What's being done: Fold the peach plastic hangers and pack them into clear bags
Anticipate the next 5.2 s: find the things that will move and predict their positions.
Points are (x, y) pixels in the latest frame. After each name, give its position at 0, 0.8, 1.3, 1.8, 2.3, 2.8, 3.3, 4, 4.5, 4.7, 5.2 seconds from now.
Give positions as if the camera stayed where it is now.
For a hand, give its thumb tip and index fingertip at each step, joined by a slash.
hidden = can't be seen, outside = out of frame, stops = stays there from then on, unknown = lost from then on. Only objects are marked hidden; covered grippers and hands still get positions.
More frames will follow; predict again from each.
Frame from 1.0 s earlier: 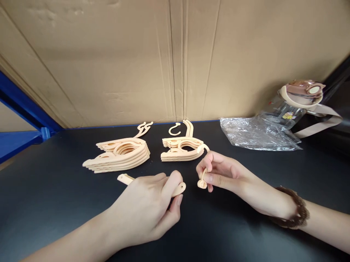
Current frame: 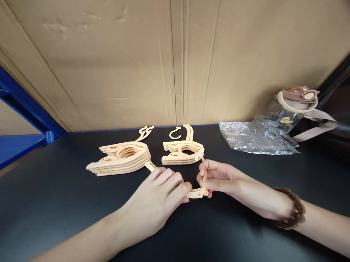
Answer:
peach plastic hanger arm: (176, 185) (171, 188) (171, 187) (172, 189) (170, 190) (171, 208) (155, 221) (155, 228) (154, 232) (155, 232) (157, 231)
peach plastic hanger hook: (205, 169) (204, 170) (207, 168) (209, 166) (215, 164) (198, 159) (177, 151) (183, 160) (187, 162) (188, 163) (191, 165)
peach plastic hanger arm: hidden hidden hidden hidden hidden (230, 174) (227, 173) (219, 198) (220, 192) stops
left hand: (185, 192)/(189, 193) (185, 195)/(189, 190) (185, 194)/(189, 189) (187, 196)/(190, 188) (186, 192)/(187, 185) (180, 202)/(192, 195) (184, 188)/(185, 170) (189, 180)/(197, 183) (190, 183)/(200, 186) (191, 184)/(199, 187) (195, 189)/(201, 190)
right hand: (201, 184)/(204, 181) (201, 184)/(204, 180) (201, 184)/(205, 176) (199, 185)/(209, 179) (199, 183)/(204, 183) (209, 173)/(206, 175) (213, 171)/(216, 169) (208, 209)/(208, 206) (203, 198)/(206, 196) (208, 194)/(206, 197) (213, 195)/(206, 198)

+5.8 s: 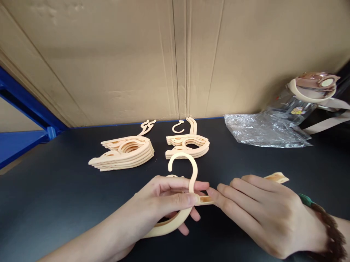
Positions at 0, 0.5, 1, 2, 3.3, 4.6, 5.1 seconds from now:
peach plastic hanger arm: (164, 229) (169, 223) (172, 217) (180, 221) (222, 197) hidden (220, 196)
peach plastic hanger hook: (194, 163) (195, 164) (200, 161) (210, 173) (217, 174) hidden (218, 175)
peach plastic hanger arm: (241, 193) (237, 195) (231, 197) (224, 194) (226, 167) hidden (221, 165)
peach curved hanger clip piece: (133, 204) (133, 204) (133, 204) (133, 204) (133, 204) (164, 200) (165, 197)
left hand: (210, 195)/(212, 190) (206, 194)/(211, 192) (201, 185)/(209, 185) (201, 216)/(189, 230) (185, 193)/(204, 200) (170, 196)/(180, 198) (172, 212)/(189, 207)
right hand: (235, 207)/(213, 199) (227, 200)/(214, 201) (218, 200)/(217, 203) (216, 208)/(218, 194) (237, 169)/(227, 172) unknown

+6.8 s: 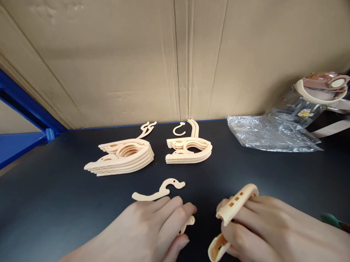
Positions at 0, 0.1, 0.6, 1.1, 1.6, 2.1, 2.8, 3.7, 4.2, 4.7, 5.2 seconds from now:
peach plastic hanger arm: (220, 246) (216, 239) (216, 225) (212, 233) (212, 231) (216, 236) (221, 239) (219, 255) outside (236, 254) (227, 222)
peach plastic hanger hook: hidden hidden (225, 187) hidden hidden hidden hidden hidden (220, 224) (220, 183) (226, 148)
peach plastic hanger arm: (240, 199) (238, 197) (230, 178) (225, 184) (223, 183) (223, 185) (221, 189) (218, 193) (226, 210) (231, 176) (238, 149)
peach curved hanger clip piece: (182, 227) (183, 228) (183, 227) (184, 236) (185, 232) (193, 234) (195, 238) hidden hidden hidden (205, 202)
left hand: (178, 220)/(192, 224) (179, 224)/(191, 231) (174, 226)/(176, 245) (200, 237)/(182, 240) (199, 240)/(178, 240) (199, 240)/(178, 247) (206, 254)/(176, 251) (179, 251)/outside (191, 259)/(173, 256) (175, 257)/(185, 253) (187, 223)/(202, 232)
right hand: (235, 235)/(231, 248) (231, 235)/(228, 245) (222, 223)/(228, 233) (212, 233)/(224, 240) (211, 235)/(221, 242) (216, 232)/(226, 246) (219, 242)/(231, 246) (218, 257)/(214, 255) (229, 214)/(231, 217) (230, 180)/(219, 175) (230, 154)/(225, 142)

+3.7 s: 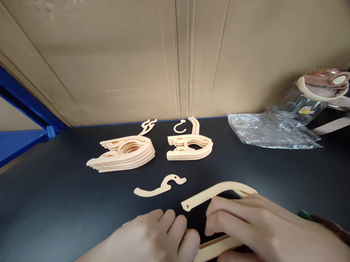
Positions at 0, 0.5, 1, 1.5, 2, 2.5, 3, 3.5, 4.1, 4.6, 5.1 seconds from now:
peach plastic hanger arm: (220, 247) (229, 254) (237, 245) (228, 216) (216, 223) (214, 225) (208, 222) (177, 214) (173, 184) (170, 174) (172, 175)
peach plastic hanger hook: hidden (220, 218) (221, 178) (227, 144) (217, 154) (216, 162) (214, 181) (211, 189) (195, 202) (183, 195) (182, 195)
peach plastic hanger arm: (219, 188) (226, 204) (231, 171) (239, 145) (229, 157) (229, 165) (228, 184) (223, 204) (204, 227) (180, 252) (167, 254)
peach curved hanger clip piece: hidden hidden hidden (206, 196) (202, 200) (202, 204) (195, 198) (181, 183) (191, 181) (183, 174) (186, 176)
left hand: (181, 243)/(174, 255) (192, 251)/(175, 248) (176, 249)/(186, 245) (188, 217)/(203, 225) (196, 242)/(192, 232) (181, 218)/(197, 220) (184, 205)/(194, 191) (171, 173)/(179, 161) (179, 190)/(188, 176) (167, 180)/(178, 161) (173, 180)/(176, 174)
right hand: (218, 248)/(215, 246) (230, 208)/(232, 210) (231, 175)/(219, 171) (231, 150)/(226, 138) (222, 163)/(218, 147) (222, 163)/(211, 154) (220, 186)/(214, 186) (215, 210)/(207, 189) (221, 242)/(215, 216) (205, 230)/(200, 212) (206, 204)/(194, 188)

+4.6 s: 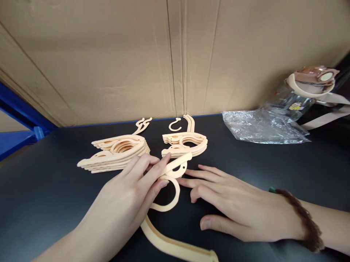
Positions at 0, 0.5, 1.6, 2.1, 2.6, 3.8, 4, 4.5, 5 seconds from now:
peach plastic hanger arm: (164, 172) (166, 173) (171, 170) (173, 168) (173, 168) (180, 170) (180, 170) (177, 168) (180, 171)
peach plastic hanger arm: (174, 247) (161, 250) (177, 246) (181, 235) (181, 214) (185, 208) (185, 208) (186, 236) (185, 249)
peach curved hanger clip piece: (177, 172) (180, 174) (180, 171) (182, 171) (182, 171) (186, 174) (187, 174) (183, 171) (185, 175)
peach curved hanger clip piece: (157, 184) (157, 184) (240, 171) (226, 177) (221, 179) (213, 199) (213, 202) (215, 234) (202, 210)
left hand: (161, 178)/(172, 159) (167, 178)/(170, 172) (175, 186)/(179, 175) (189, 248)/(197, 207) (183, 218)/(180, 218) (184, 210)/(186, 214) (182, 210)/(188, 211) (183, 221)/(175, 223) (168, 212)/(187, 219)
right hand: (199, 225)/(194, 208) (200, 201)/(189, 185) (218, 150)/(225, 168) (209, 185)/(203, 172) (212, 184)/(219, 190) (210, 202)/(221, 208) (208, 203)/(220, 204) (210, 245)/(214, 227) (219, 227)/(216, 247)

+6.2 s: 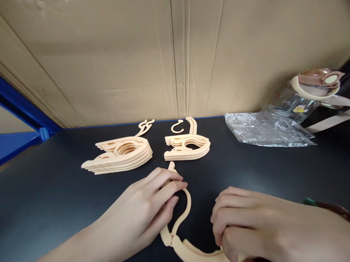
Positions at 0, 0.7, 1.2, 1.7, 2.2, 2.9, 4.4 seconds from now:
peach plastic hanger arm: (165, 207) (177, 217) (190, 225) (189, 217) (192, 220) (204, 203) (184, 152)
peach plastic hanger hook: (189, 199) (205, 205) (214, 206) (204, 189) (197, 186) (203, 173) (188, 138)
peach plastic hanger arm: (202, 257) (212, 217) (227, 215) (213, 189) (205, 183) (205, 166) (185, 135)
peach curved hanger clip piece: (175, 173) (187, 188) (192, 197) (182, 202) (180, 209) (193, 191) (177, 147)
peach curved hanger clip piece: hidden (204, 191) (207, 189) (190, 183) (180, 188) (190, 172) (175, 140)
left hand: (171, 195)/(191, 191) (170, 197)/(194, 188) (176, 210)/(196, 185) (180, 222)/(194, 180) (183, 226)/(191, 174) (182, 202)/(180, 159) (173, 195)/(179, 201)
right hand: (235, 247)/outside (217, 187)/(216, 192) (216, 194)/(211, 185) (215, 234)/(199, 180) (213, 240)/(193, 181) (215, 198)/(196, 166) (187, 155)/(181, 131)

